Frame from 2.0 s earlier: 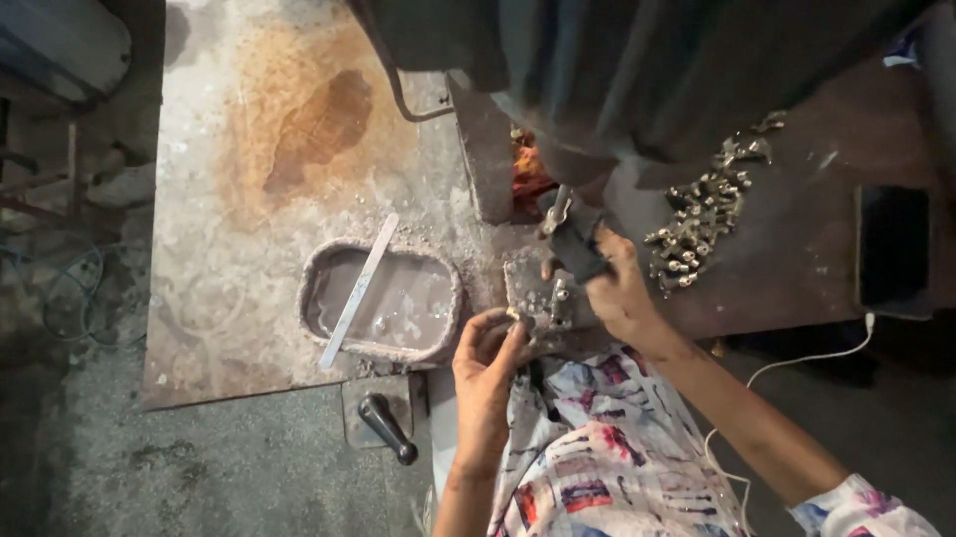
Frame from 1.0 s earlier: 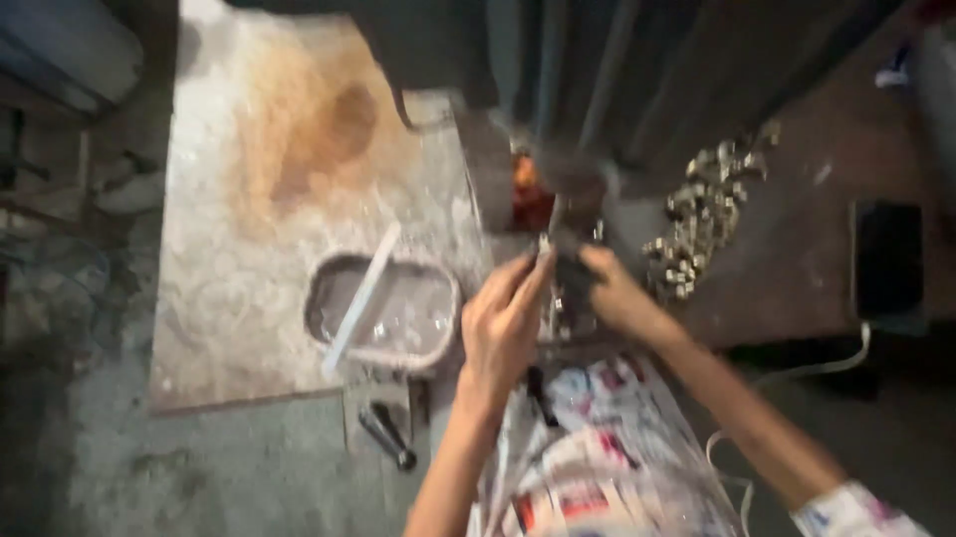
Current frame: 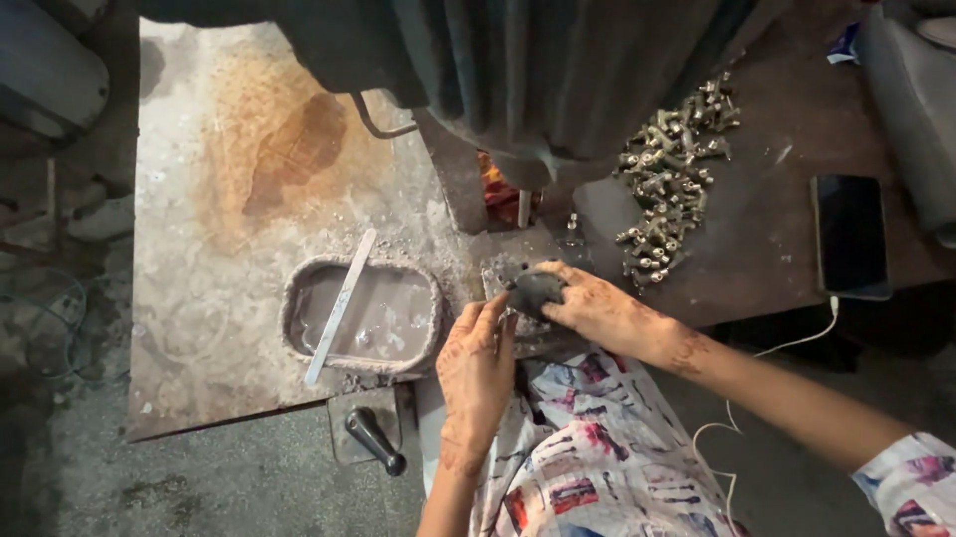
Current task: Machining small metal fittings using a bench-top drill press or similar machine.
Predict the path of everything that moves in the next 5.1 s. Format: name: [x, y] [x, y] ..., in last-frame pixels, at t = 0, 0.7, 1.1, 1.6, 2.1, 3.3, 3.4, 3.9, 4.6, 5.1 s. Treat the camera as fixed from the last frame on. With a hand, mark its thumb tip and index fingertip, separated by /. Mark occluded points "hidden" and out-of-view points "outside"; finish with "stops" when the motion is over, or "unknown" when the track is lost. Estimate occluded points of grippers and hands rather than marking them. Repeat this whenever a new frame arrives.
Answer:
black gripping pad: [535, 292] [551, 249] [544, 240] [529, 248] [530, 246] [529, 248] [539, 247] stops
small metal fitting: hidden [531, 225] [528, 212] [510, 224] [510, 221] [504, 233] [512, 226] [522, 229] stops
small metal fitting: hidden hidden hidden hidden hidden hidden hidden hidden [489, 332] [496, 305]
left hand: [510, 321]/[504, 292] [527, 238]/[489, 211] [519, 303]/[513, 259] [632, 217]/[642, 186] [573, 311]/[551, 286] [626, 277]/[613, 254] [603, 330]/[593, 318] [413, 334]/[411, 322] [479, 351]/[479, 339] [514, 332]/[508, 326]
right hand: [553, 313]/[533, 298] [549, 256]/[536, 237] [557, 256]/[558, 233] [558, 274]/[546, 233] [555, 273]/[545, 231] [562, 265]/[543, 234] [568, 264]/[553, 225] [533, 276]/[516, 245] [544, 283]/[532, 244] [531, 275]/[516, 243]

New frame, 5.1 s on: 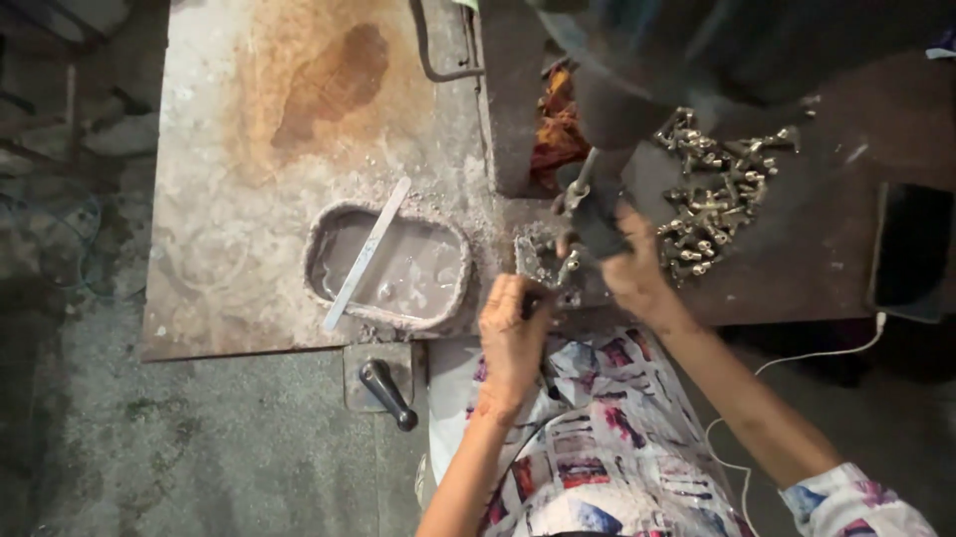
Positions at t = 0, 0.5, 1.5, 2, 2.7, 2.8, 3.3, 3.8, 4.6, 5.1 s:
black gripping pad: [595, 218] [593, 221] [613, 255] [606, 235] [597, 206] [596, 215] [585, 202] [578, 211] [572, 195] [572, 196]
small metal fitting: [574, 195] [571, 193] [581, 239] hidden hidden hidden hidden hidden hidden hidden
small metal fitting: [535, 270] [546, 243] hidden hidden [579, 176] [575, 185] [569, 173] [557, 188] [557, 167] [540, 183]
left hand: [547, 301]/[542, 293] [537, 267]/[527, 238] [532, 263]/[539, 234] [525, 272]/[525, 236] [571, 209]/[564, 175] [570, 211]/[562, 175] [598, 307]/[610, 280] [629, 287]/[618, 282] [731, 224]/[732, 189] [680, 275]/[686, 257]
right hand: [579, 243]/[568, 207] [583, 234]/[563, 210] [631, 273]/[617, 233] [696, 244]/[658, 222] [611, 226]/[616, 192] [601, 229]/[590, 196] [604, 237]/[608, 200] [602, 238]/[595, 193] [591, 219]/[589, 175] [605, 217]/[593, 174]

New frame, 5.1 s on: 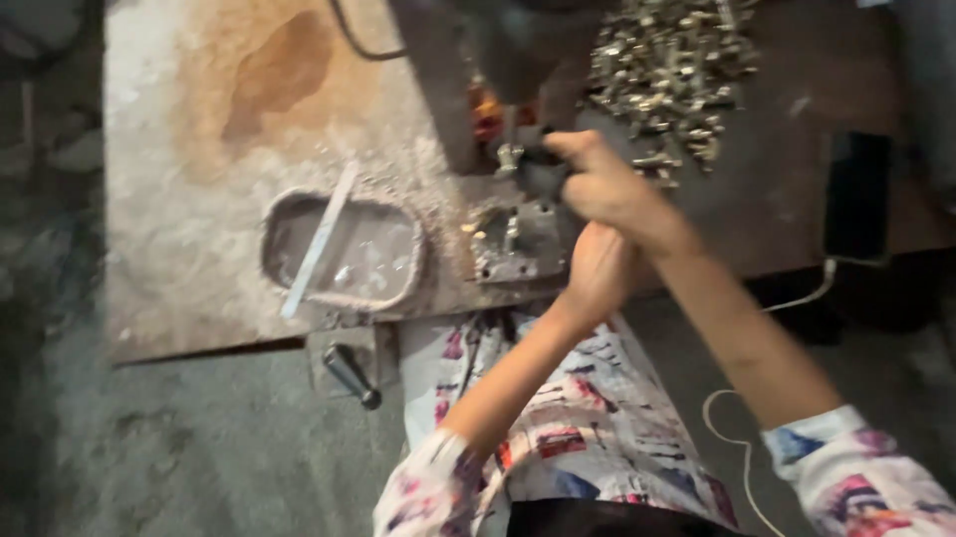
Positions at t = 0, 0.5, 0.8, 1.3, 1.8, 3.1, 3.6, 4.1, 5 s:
black gripping pad: [541, 172] [575, 169] [546, 182] [544, 188] [547, 186] [561, 189] [598, 219] [615, 149] [539, 192]
small metal fitting: [508, 160] [548, 148] [523, 162] [522, 164] [527, 159] [533, 151] [560, 205] hidden hidden
small metal fitting: hidden hidden hidden [475, 276] hidden [459, 174] hidden hidden [512, 164]
left hand: [647, 243]/[653, 225] [389, 267]/[389, 254] [400, 270]/[405, 258] [460, 290]/[465, 284] [514, 274]/[504, 255] [480, 190]/[440, 139] [491, 206]/[481, 172] [490, 256]/[487, 228] [500, 193]/[490, 162]
right hand: [573, 190]/[559, 148] [558, 185]/[548, 154] [540, 200]/[533, 170] [529, 201]/[519, 179] [540, 196]/[525, 169] [557, 197]/[548, 163] [616, 236]/[593, 214] [635, 175]/[627, 160] [543, 215]/[551, 182]

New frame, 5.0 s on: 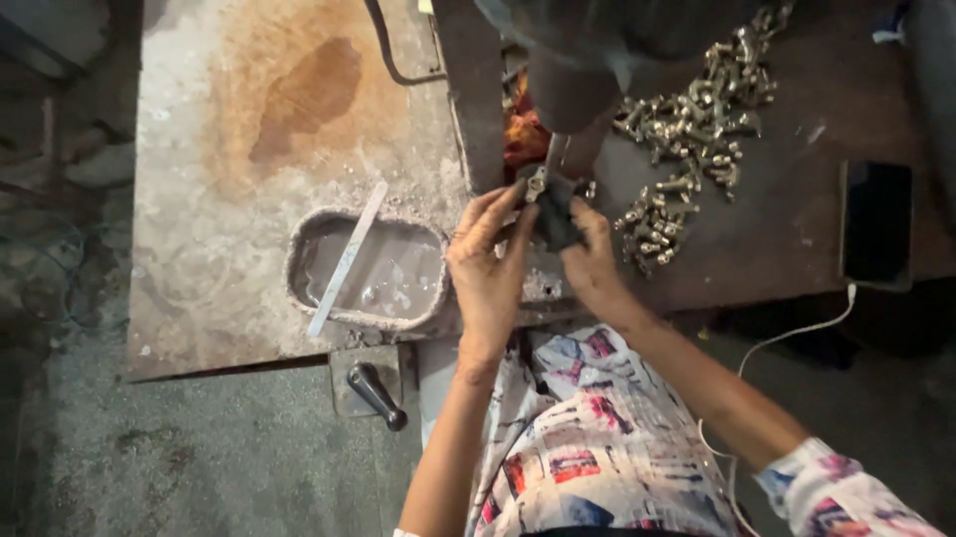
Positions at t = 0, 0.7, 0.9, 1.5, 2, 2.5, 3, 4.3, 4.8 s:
black gripping pad: [556, 212] [549, 202] [553, 207] [548, 199] [542, 199] [568, 209] [562, 209] [558, 209] [569, 206]
left hand: [530, 212]/[521, 182] [636, 240]/[627, 213] [666, 190]/[676, 167] [539, 269]/[540, 229] [696, 185]/[695, 166] [424, 285]/[425, 268] [417, 281]/[416, 271] [544, 299]/[543, 273] [532, 250]/[513, 216]
right hand: [560, 233]/[567, 202] [573, 225]/[588, 188] [577, 237]/[582, 188] [575, 232]/[570, 186] [568, 224]/[560, 181] [558, 230]/[550, 193] [562, 234]/[549, 210] [554, 227]/[531, 202] [580, 231]/[582, 209]

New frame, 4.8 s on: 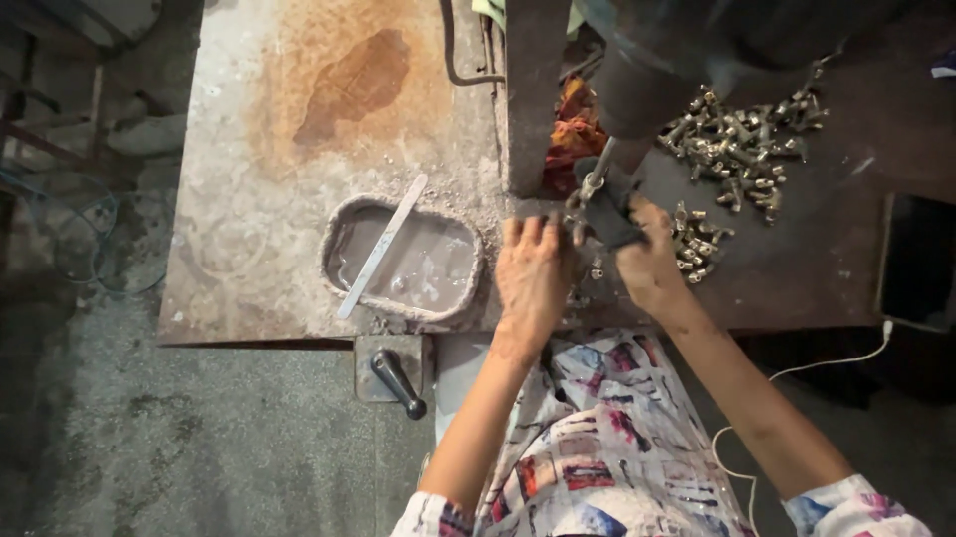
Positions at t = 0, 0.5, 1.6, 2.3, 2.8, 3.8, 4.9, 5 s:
black gripping pad: [609, 210] [610, 218] hidden [613, 217] [593, 227] [573, 236] [583, 219] [583, 219]
small metal fitting: hidden [545, 270] hidden [591, 190] [582, 183] [559, 204] [568, 194] [570, 192]
left hand: [572, 249]/[557, 214] [548, 284]/[533, 257] [551, 270]/[544, 238] [592, 207]/[581, 177] [583, 212]/[580, 178] [669, 231]/[685, 199] [727, 245]/[733, 242] [727, 245]/[734, 239]
right hand: [618, 236]/[623, 214] [603, 228]/[585, 208] [757, 170]/[742, 149] [616, 239]/[625, 205] [596, 247]/[602, 207] [586, 264]/[596, 225] [599, 252]/[600, 208] [599, 250]/[600, 207]

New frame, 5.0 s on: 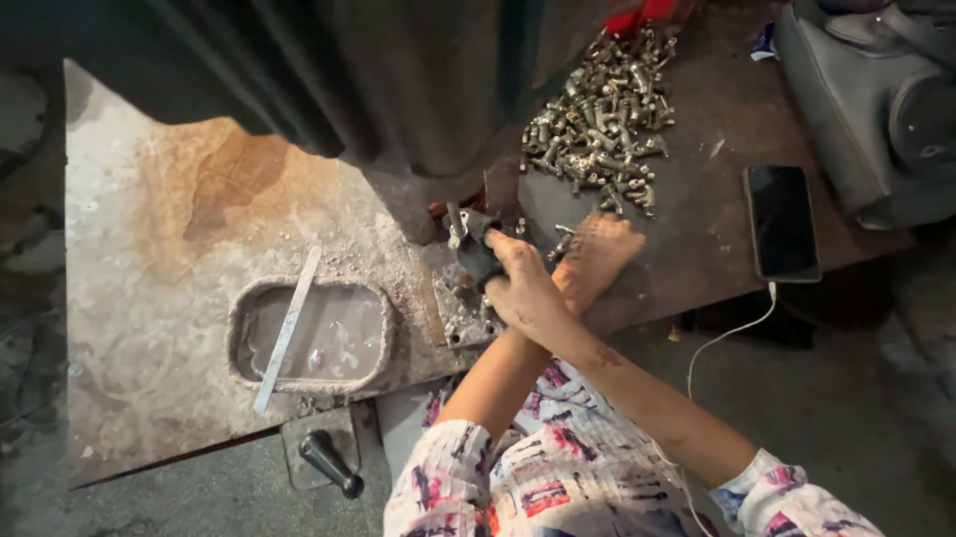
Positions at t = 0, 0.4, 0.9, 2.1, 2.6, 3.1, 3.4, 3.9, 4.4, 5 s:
black gripping pad: [478, 251] [487, 250] [488, 255] [501, 250] [496, 251] [492, 256] [483, 264] [507, 291] [507, 296] [507, 303]
small metal fitting: [459, 228] [463, 225] [463, 235] [476, 229] [471, 232] [467, 240] [460, 245] [461, 272] [595, 215] hidden
small metal fitting: hidden hidden hidden [464, 317] [452, 320] [439, 324] [430, 326] [438, 324] [445, 323] [452, 334]
left hand: [621, 242]/[626, 234] [466, 355]/[464, 334] [360, 354]/[362, 348] [479, 338]/[460, 316] [482, 322]/[483, 287] [458, 302]/[454, 282] [440, 339]/[419, 312] [441, 319]/[444, 288] [447, 336]/[441, 307] [459, 336]/[455, 315]
right hand: [500, 277]/[492, 236] [510, 274]/[504, 236] [492, 285]/[478, 255] [518, 275]/[518, 244] [515, 284]/[513, 250] [496, 280]/[471, 254] [478, 275]/[452, 253] [510, 295]/[500, 272] [670, 226]/[625, 207] [550, 338]/[517, 319]

